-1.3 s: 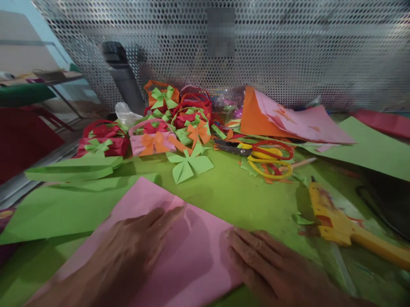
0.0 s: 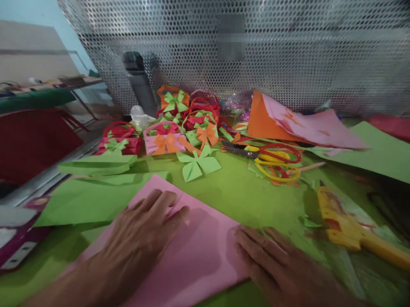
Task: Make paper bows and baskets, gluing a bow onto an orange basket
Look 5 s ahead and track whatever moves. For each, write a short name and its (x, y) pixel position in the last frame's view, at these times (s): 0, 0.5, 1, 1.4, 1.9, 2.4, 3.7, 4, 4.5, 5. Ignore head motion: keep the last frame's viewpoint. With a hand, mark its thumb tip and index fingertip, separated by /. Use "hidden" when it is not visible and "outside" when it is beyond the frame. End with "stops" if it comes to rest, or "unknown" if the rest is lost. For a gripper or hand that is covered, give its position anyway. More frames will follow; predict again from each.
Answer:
pink paper sheet: (176, 249) (175, 241) (152, 233) (145, 243) (144, 240) (144, 233) (180, 225) (175, 228) (168, 223) (154, 211)
left hand: (173, 220)/(183, 219) (179, 251)/(193, 238) (183, 282)/(203, 239) outside/(226, 249) outside/(236, 279) unknown
right hand: (257, 273)/(231, 247) (256, 273)/(232, 249) (254, 275)/(232, 249) outside/(233, 249) outside/(254, 246) outside/(260, 241) outside/(251, 254) outside/(271, 253) (264, 296)/(260, 232) (255, 220)/(253, 225)

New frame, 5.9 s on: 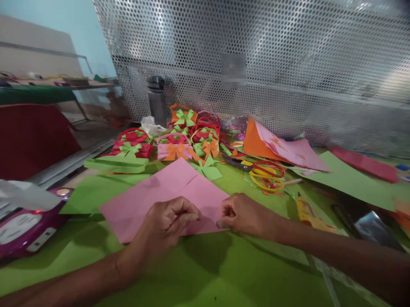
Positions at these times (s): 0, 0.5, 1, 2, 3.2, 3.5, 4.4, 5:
pink paper sheet: (168, 196) (169, 205) (168, 201) (173, 201) (207, 190) (207, 183) (216, 188) (210, 191)
left hand: (196, 212)/(195, 222) (218, 265)/(191, 276) unknown
right hand: (221, 225)/(230, 226) (220, 226)/(225, 226) (221, 228)/(230, 229) (259, 226)/(269, 227) (248, 227)/(246, 225) (238, 222)/(236, 222) (248, 229)/(246, 230) (247, 230)/(245, 230)

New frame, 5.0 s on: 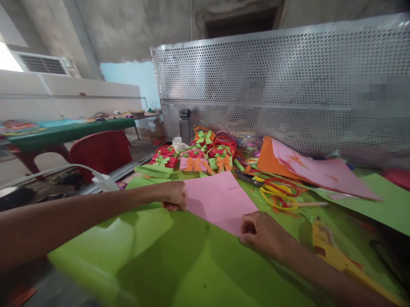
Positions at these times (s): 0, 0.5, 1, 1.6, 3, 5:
pink paper sheet: (218, 200) (215, 200) (215, 200) (218, 200) (212, 197) (214, 220)
right hand: (248, 242)/(245, 240) (247, 240)/(245, 240) (248, 241)/(246, 241) (247, 241)/(246, 242) (260, 242)/(273, 246) (247, 214)/(251, 223)

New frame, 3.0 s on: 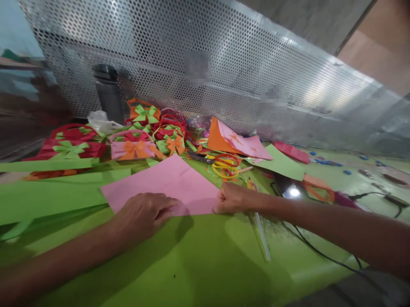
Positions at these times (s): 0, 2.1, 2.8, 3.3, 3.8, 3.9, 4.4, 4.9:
pink paper sheet: (167, 186) (174, 210) (184, 227) (180, 218) (175, 206) (176, 206) (179, 200) (182, 203)
left hand: (172, 210)/(178, 209) (148, 173)/(154, 148) (160, 231)/(177, 219) (158, 227)/(169, 228) (130, 232)/(138, 216) (141, 223)/(137, 235) (151, 216)/(147, 209) (146, 218)/(149, 208)
right hand: (217, 212)/(228, 211) (208, 193)/(212, 200) (230, 218)/(202, 214) (218, 219)/(206, 224) (209, 198)/(213, 203) (207, 200)/(206, 199) stops

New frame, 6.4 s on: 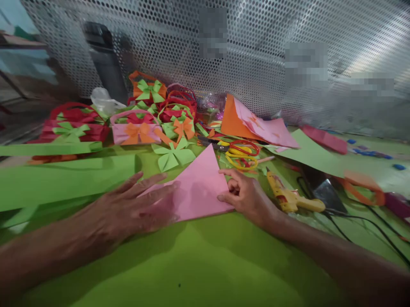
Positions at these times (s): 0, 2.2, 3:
pink paper sheet: (195, 191) (192, 192) (178, 194)
left hand: (154, 226)/(179, 218) (120, 214)/(168, 219) (195, 277)/(201, 216)
right hand: (220, 195)/(216, 175) (243, 217)/(227, 211) (211, 215)/(216, 223)

